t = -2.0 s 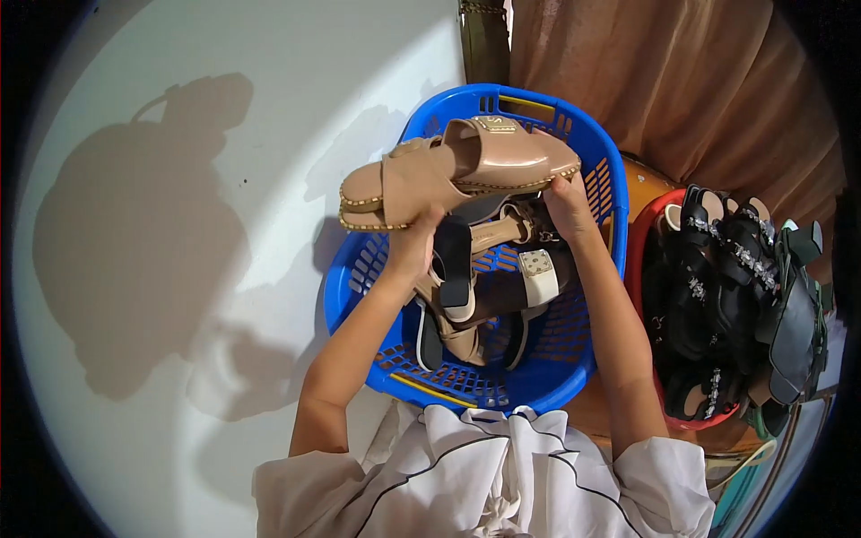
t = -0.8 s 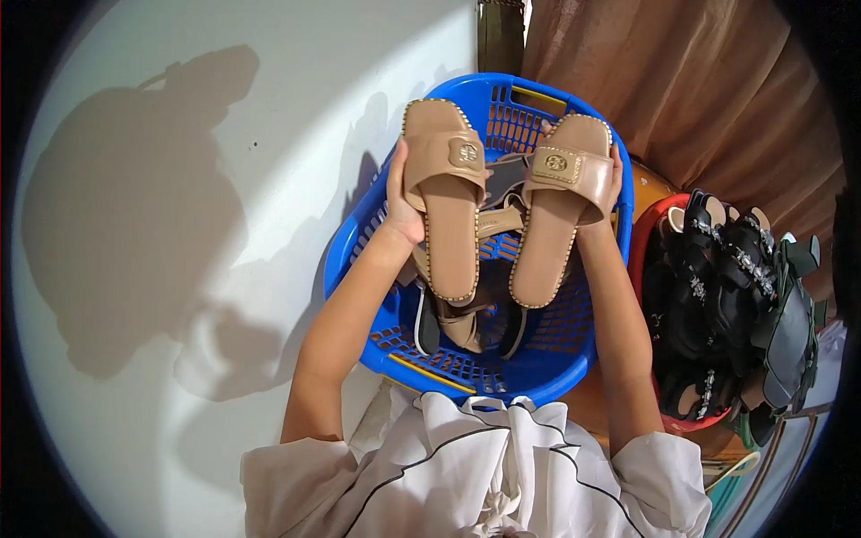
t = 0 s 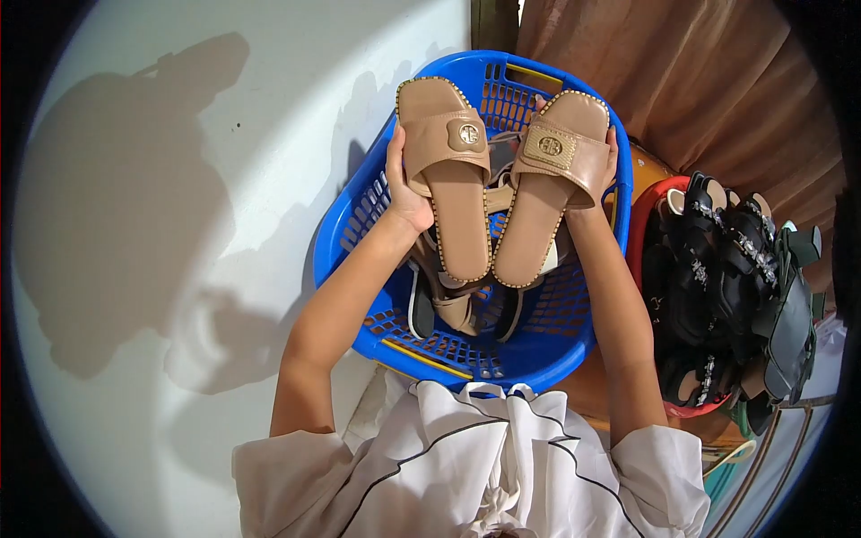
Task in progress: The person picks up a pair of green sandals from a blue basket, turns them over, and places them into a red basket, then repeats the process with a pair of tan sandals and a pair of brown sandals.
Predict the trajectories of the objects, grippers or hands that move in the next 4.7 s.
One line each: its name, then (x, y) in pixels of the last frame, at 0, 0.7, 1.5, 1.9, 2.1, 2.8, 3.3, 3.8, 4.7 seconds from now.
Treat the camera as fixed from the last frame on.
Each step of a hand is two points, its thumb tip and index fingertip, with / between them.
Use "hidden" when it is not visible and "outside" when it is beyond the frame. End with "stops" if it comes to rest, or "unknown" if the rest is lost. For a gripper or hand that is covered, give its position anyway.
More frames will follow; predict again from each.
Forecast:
tan slide sandal with clover emblem: (451, 175) (459, 175) (451, 182) (452, 188) (451, 189) (446, 194) (444, 194) (439, 186) (421, 175)
tan slide sandal with rectangular emblem: (549, 186) (545, 188) (548, 192) (551, 198) (551, 198) (529, 201) (525, 210) (525, 170) (526, 138)
left hand: (394, 127)/(457, 121) (407, 123)/(463, 119) (426, 133)/(462, 141) (435, 137)/(465, 149) (436, 138)/(464, 151) (413, 134)/(452, 143) (404, 131)/(457, 150) (385, 138)/(441, 142) (374, 141)/(428, 140)
right hand: (611, 131)/(561, 99) (606, 132)/(561, 103) (587, 127)/(557, 116) (582, 130)/(551, 120) (580, 131)/(551, 121) (552, 147)/(525, 141) (563, 141)/(531, 135) (592, 144)/(554, 137) (548, 138)/(539, 103)

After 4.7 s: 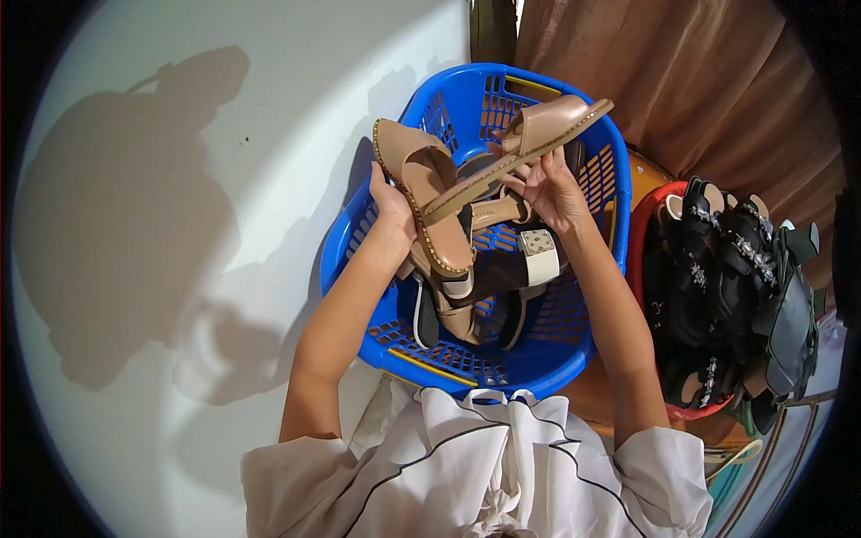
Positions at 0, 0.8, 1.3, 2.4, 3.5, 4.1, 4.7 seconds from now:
tan slide sandal with clover emblem: (424, 188) (433, 163) (433, 163) (447, 153) (462, 186) (444, 203) (411, 157)
tan slide sandal with rectangular emblem: (525, 151) (535, 159) (528, 164) (521, 158) (531, 179) (533, 146) (455, 216)
left hand: (378, 156)/(430, 155) (409, 140)/(432, 158) (420, 144)/(421, 140) (448, 153)/(414, 127) (454, 157)/(472, 177) (431, 155)/(483, 176) (391, 144)/(446, 142)
right hand: (546, 151)/(537, 117) (546, 135)/(540, 132) (561, 137)/(541, 136) (556, 136)/(539, 132) (560, 137)/(518, 150) (593, 143)/(553, 121) (487, 221)/(484, 166)

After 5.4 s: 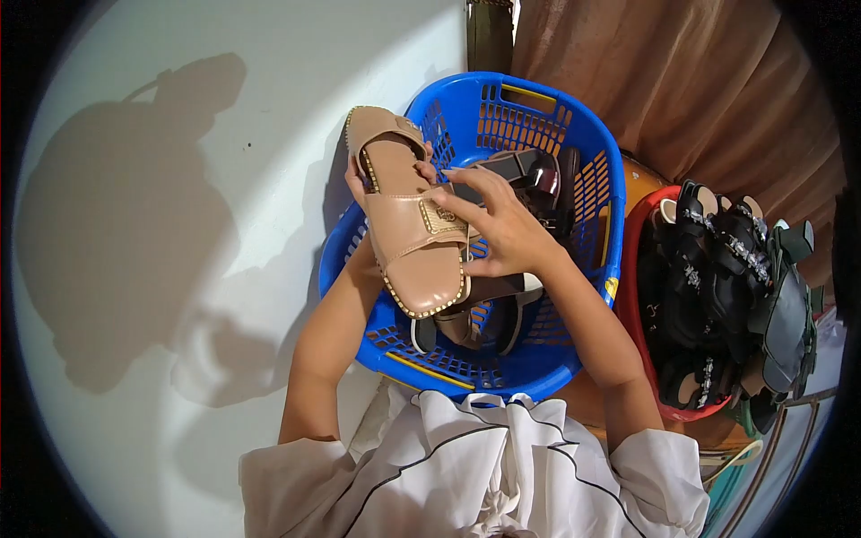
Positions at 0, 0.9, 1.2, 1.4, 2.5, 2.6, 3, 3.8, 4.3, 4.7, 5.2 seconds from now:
tan slide sandal with clover emblem: (390, 161) (386, 139) (393, 149) (378, 139) (545, 300) (573, 311) (747, 377) hidden hidden (776, 168) (763, 202)
tan slide sandal with rectangular emblem: (414, 231) (426, 211) (424, 207) (423, 200) (583, 353) (609, 375) (725, 450) hidden (827, 254) (751, 199) (739, 218)
left hand: (352, 152)/(416, 137) (362, 173)/(436, 139) (373, 187)/(434, 153) (366, 181)/(416, 142) (497, 349)/(523, 277) (514, 362)/(542, 291) (684, 406)/(721, 364) unknown
right hand: (460, 263)/(438, 200) (465, 291)/(418, 258) (466, 290)/(422, 261) (464, 271)/(437, 217) (641, 415)/(647, 354) (658, 440)/(665, 377) (721, 494)/(740, 441) unknown

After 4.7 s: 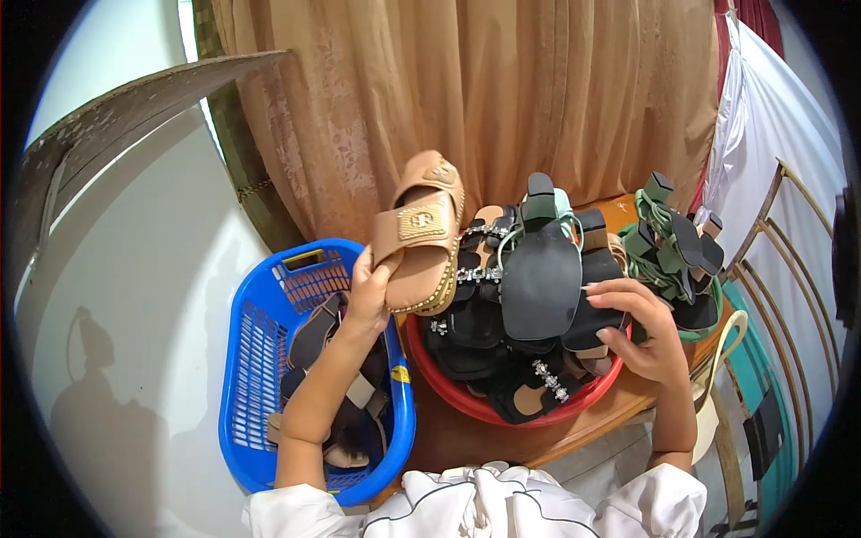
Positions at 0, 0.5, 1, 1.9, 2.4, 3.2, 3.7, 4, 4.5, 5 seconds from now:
tan slide sandal with clover emblem: (430, 188) (462, 214) (451, 228) (442, 233) (394, 309) (559, 430) (611, 430) (602, 416) (603, 413) (595, 405)
tan slide sandal with rectangular emblem: (420, 239) (444, 252) (427, 259) (419, 270) (356, 350) (503, 423) (562, 406) (554, 393) (555, 397) (540, 401)
left hand: (399, 250)/(400, 231) (425, 255)/(434, 243) (409, 265)/(420, 253) (403, 280)/(404, 260) (336, 336)/(337, 304) (455, 400)/(467, 381) (461, 392)/(468, 381) (464, 382)/(475, 382) (503, 400)/(502, 396) (485, 403)/(487, 386)
right hand: (601, 334)/(598, 302) (604, 333)/(600, 302) (601, 335)/(598, 306) (596, 334)/(594, 305) (637, 369)/(640, 350) (600, 437)/(598, 418) (640, 444)/(631, 432) (631, 426)/(616, 418) (624, 421)/(610, 411) (616, 423)/(619, 400)

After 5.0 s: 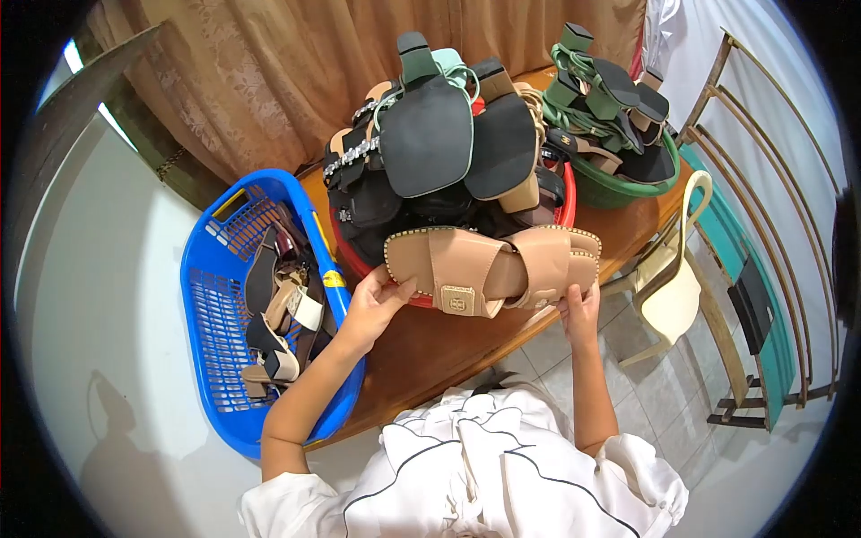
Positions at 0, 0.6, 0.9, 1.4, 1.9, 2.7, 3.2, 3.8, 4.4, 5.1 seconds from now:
tan slide sandal with clover emblem: (538, 264) (536, 252) (536, 254) (541, 265) (585, 249) (482, 47) (495, 53) (482, 55) stops
tan slide sandal with rectangular emblem: (474, 269) (468, 251) (470, 254) (477, 262) (510, 273) (436, 68) (452, 75) (445, 84) stops
left hand: (411, 284)/(412, 266) (406, 261)/(396, 252) (409, 265)/(400, 250) (417, 263)/(408, 250) (433, 305)/(414, 272) (384, 104)/(406, 157) (405, 107)/(411, 161) (320, 164)/(363, 215) (211, 337)/(223, 332) (203, 356)/(212, 347)
right hand: (574, 284)/(573, 258) (564, 276)/(564, 252) (561, 281)/(561, 258) (561, 284)/(564, 265) (623, 264)/(620, 227) (495, 18)/(493, 41) (506, 26)/(504, 68) (579, 86)/(581, 46) (290, 302)/(280, 277) (220, 292)/(229, 284)

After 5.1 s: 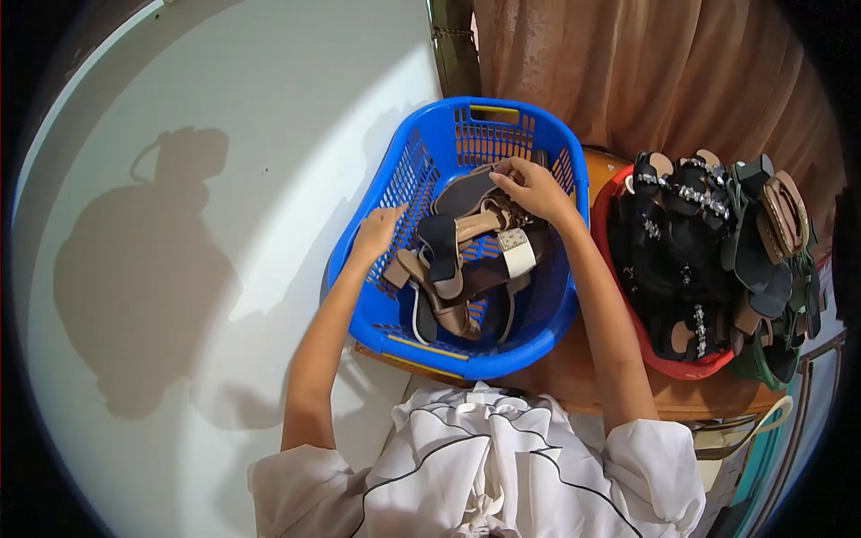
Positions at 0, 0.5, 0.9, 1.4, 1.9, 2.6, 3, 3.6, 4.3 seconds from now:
pair of brown heeled sandals: (474, 190) (474, 190) (474, 190) (482, 188) (478, 182) (465, 178) (479, 196) (462, 186) (530, 166)
left hand: (393, 208)/(402, 208) (465, 194)/(447, 167) (473, 201)/(453, 171) (463, 204)/(443, 197) (461, 192)/(441, 189) (466, 167)/(452, 131) (487, 178)/(479, 147) (456, 156)/(460, 144) (474, 231)/(462, 180)
right hand: (496, 178)/(502, 179) (495, 196)/(507, 193) (494, 206)/(503, 198) (493, 208)/(500, 200) (489, 209)/(494, 202) (485, 183)/(480, 154) (489, 210)/(477, 175) (451, 215)/(478, 158) (566, 133)/(570, 114)

